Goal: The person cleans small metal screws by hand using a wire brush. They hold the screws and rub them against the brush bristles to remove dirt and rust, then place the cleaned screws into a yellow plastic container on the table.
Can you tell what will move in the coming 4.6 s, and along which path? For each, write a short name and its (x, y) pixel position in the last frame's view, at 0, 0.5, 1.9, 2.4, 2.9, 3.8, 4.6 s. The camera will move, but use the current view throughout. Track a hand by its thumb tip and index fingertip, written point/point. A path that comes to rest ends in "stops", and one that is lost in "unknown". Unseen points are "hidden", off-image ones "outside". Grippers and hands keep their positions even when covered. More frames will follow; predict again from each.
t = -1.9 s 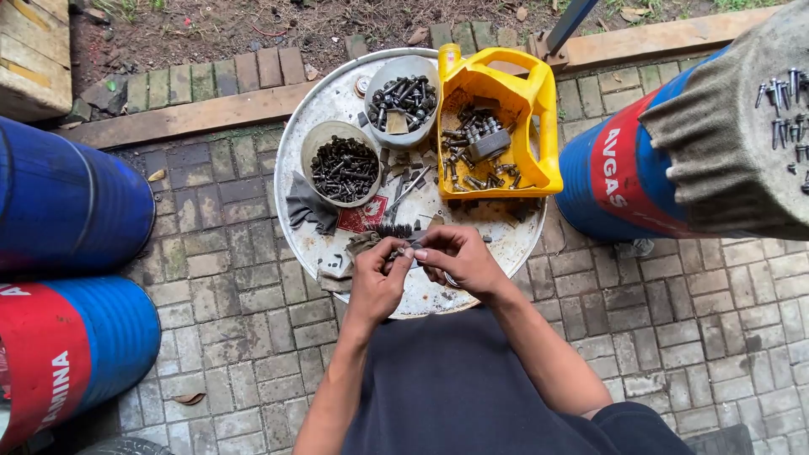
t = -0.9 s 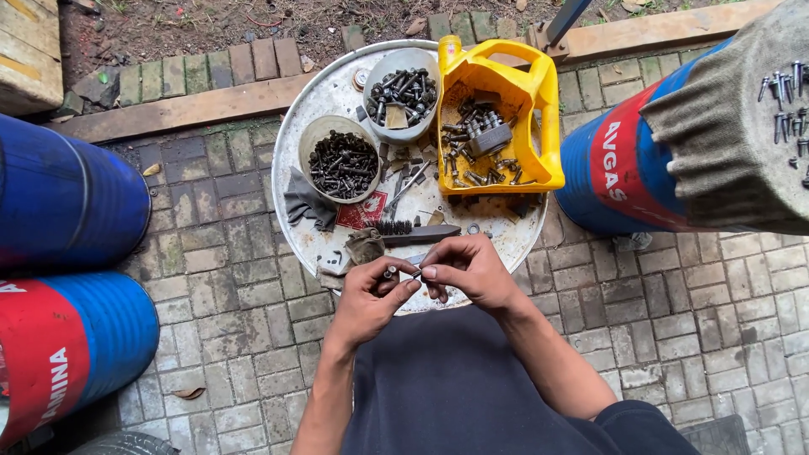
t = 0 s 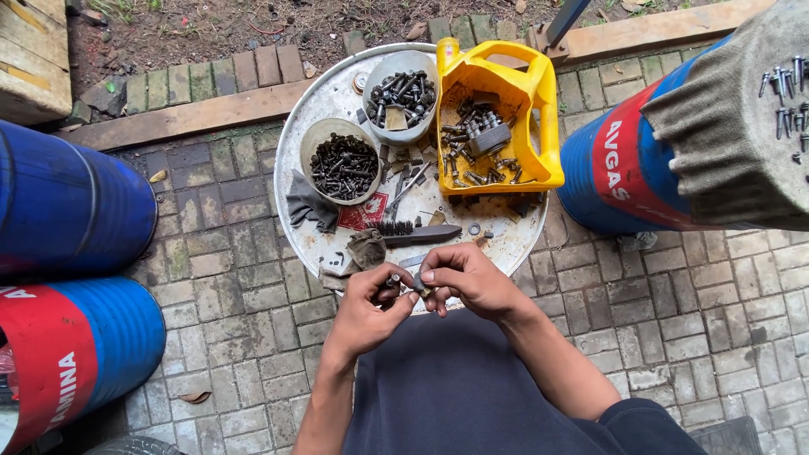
long dark metal bolt: (407, 286) (398, 288) (420, 287) (421, 291) (423, 293) (410, 300) (402, 284)
left hand: (416, 295)/(415, 290) (405, 280)/(406, 279) (412, 291)/(407, 306) (415, 287)/(406, 306) (419, 287)/(408, 308) (423, 297)/(421, 315) (406, 290)/(420, 283)
right hand: (422, 275)/(421, 284) (409, 282)/(410, 285) (426, 288)/(424, 283) (428, 289)/(426, 285) (432, 285)/(434, 285) (428, 303)/(426, 293) (436, 311)/(437, 302)

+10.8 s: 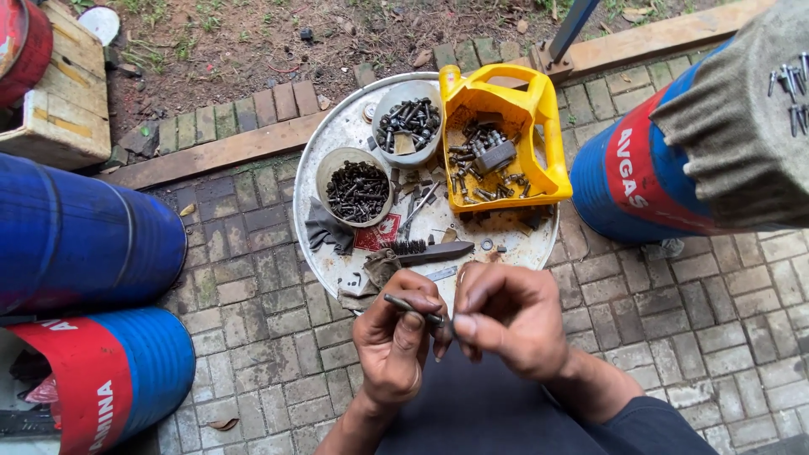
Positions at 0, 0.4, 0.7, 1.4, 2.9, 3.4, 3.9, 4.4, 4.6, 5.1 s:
left hand: (415, 315)/(435, 308) (413, 325)/(435, 320) (407, 317)/(428, 303) (412, 321)/(413, 307) (420, 323)/(427, 313) (412, 331)/(418, 317) (419, 328)/(425, 316) (426, 319)/(433, 312) (423, 316)/(431, 309) (419, 311)/(427, 307)
right hand: (459, 322)/(470, 315) (453, 313)/(464, 306) (441, 322)/(447, 314) (441, 322)/(445, 315) (436, 326)/(456, 307) (445, 322)/(450, 302) (445, 323)/(469, 314) (442, 321)/(473, 314) (443, 323)/(473, 316) (437, 312)/(468, 307)

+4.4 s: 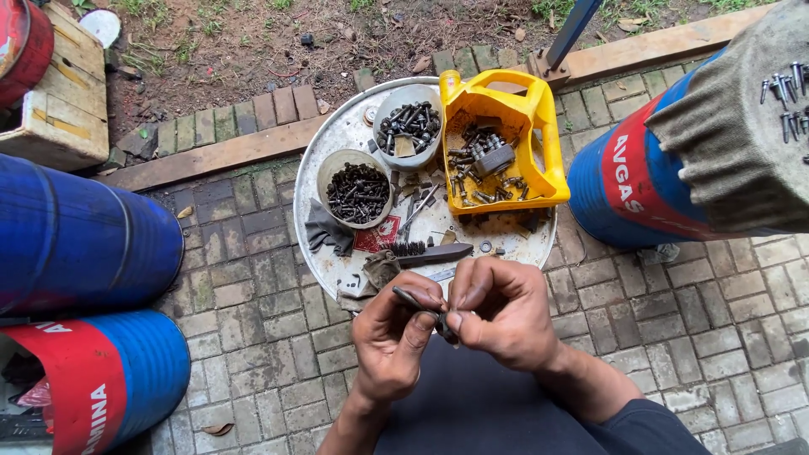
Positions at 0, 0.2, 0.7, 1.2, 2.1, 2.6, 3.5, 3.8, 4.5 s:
left hand: (429, 315)/(436, 309) (427, 312)/(433, 306) (422, 307)/(429, 304) (419, 313)/(426, 309) (417, 316)/(429, 307) (413, 312)/(427, 302) (416, 311)/(434, 294) (415, 317)/(432, 299) (410, 325)/(425, 317)
right hand: (445, 318)/(476, 311) (445, 320)/(475, 313) (440, 309)/(470, 304) (444, 318)/(473, 313) (442, 315)/(462, 309) (437, 328)/(460, 324) (435, 324)/(465, 319) (448, 331)/(476, 323) (445, 333)/(471, 324)

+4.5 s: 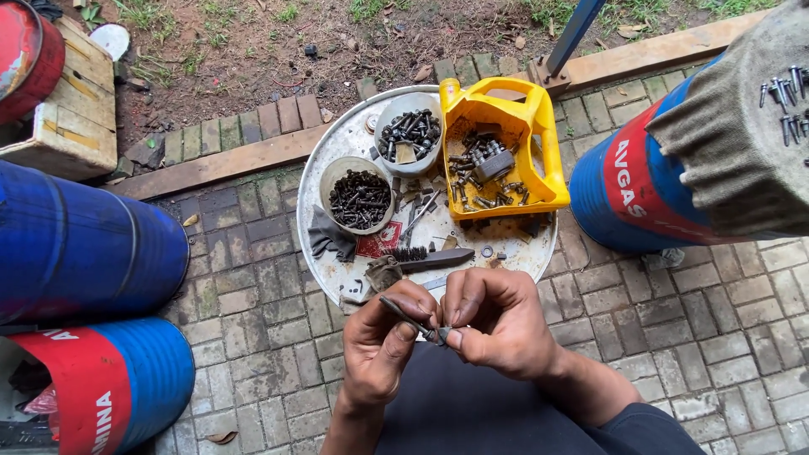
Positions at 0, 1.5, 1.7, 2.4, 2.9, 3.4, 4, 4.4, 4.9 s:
long dark metal bolt: (410, 320) (419, 310) (418, 313) (418, 306) (419, 303) (409, 305) (415, 307) stops
left hand: (409, 327)/(424, 319) (416, 317)/(421, 295) (416, 318)/(419, 300) (415, 313)/(414, 297) (416, 309)/(417, 295) (404, 308)/(412, 303) (411, 310)/(420, 303) (413, 305)/(424, 297) (411, 304)/(420, 298)
right hand: (444, 335)/(470, 326) (434, 333)/(463, 327) (432, 330)/(462, 326) (431, 329)/(457, 331) (435, 325)/(465, 325) (440, 326)/(451, 320) (436, 327)/(453, 320) (437, 319)/(460, 315) (445, 326)/(470, 320)

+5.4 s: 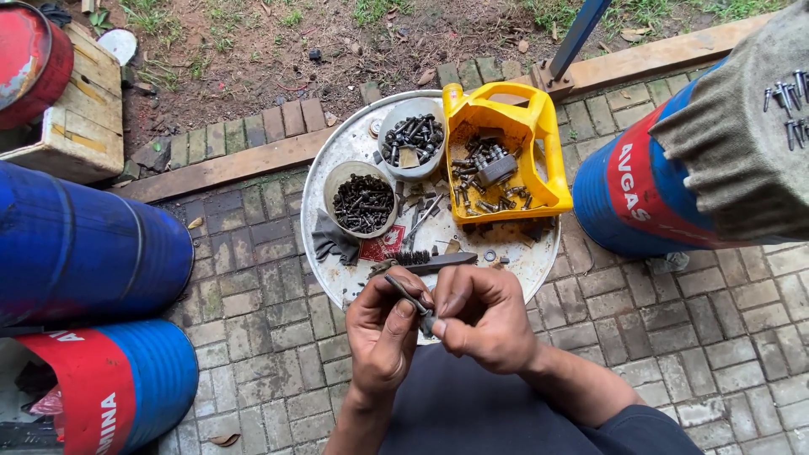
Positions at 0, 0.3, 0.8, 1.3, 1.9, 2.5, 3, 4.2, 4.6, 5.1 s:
long dark metal bolt: (408, 298) (410, 300) (412, 295) (411, 315) (412, 312) (409, 312) (381, 285) (356, 318) hidden hidden
dirty grey-brown rag: (382, 269) (382, 269) (382, 269) (382, 269) (382, 269) (382, 269) hidden (357, 328) (370, 338) (374, 292)
left hand: (408, 303)/(412, 297) (410, 303)/(415, 300) (412, 299)/(419, 293) (408, 318)/(418, 313) (410, 316)/(418, 311) (409, 316)/(416, 312) (384, 292)/(392, 289) (360, 326)/(363, 320) (361, 338)/(372, 327) (383, 302)/(384, 301)
right hand: (431, 323)/(456, 318) (434, 314)/(456, 309) (436, 312)/(458, 306) (446, 332)/(468, 324) (442, 317)/(464, 310) (440, 327)/(458, 320) (414, 284)/(429, 285) (367, 338)/(370, 330) (379, 322)/(382, 309) (385, 276)/(400, 294)

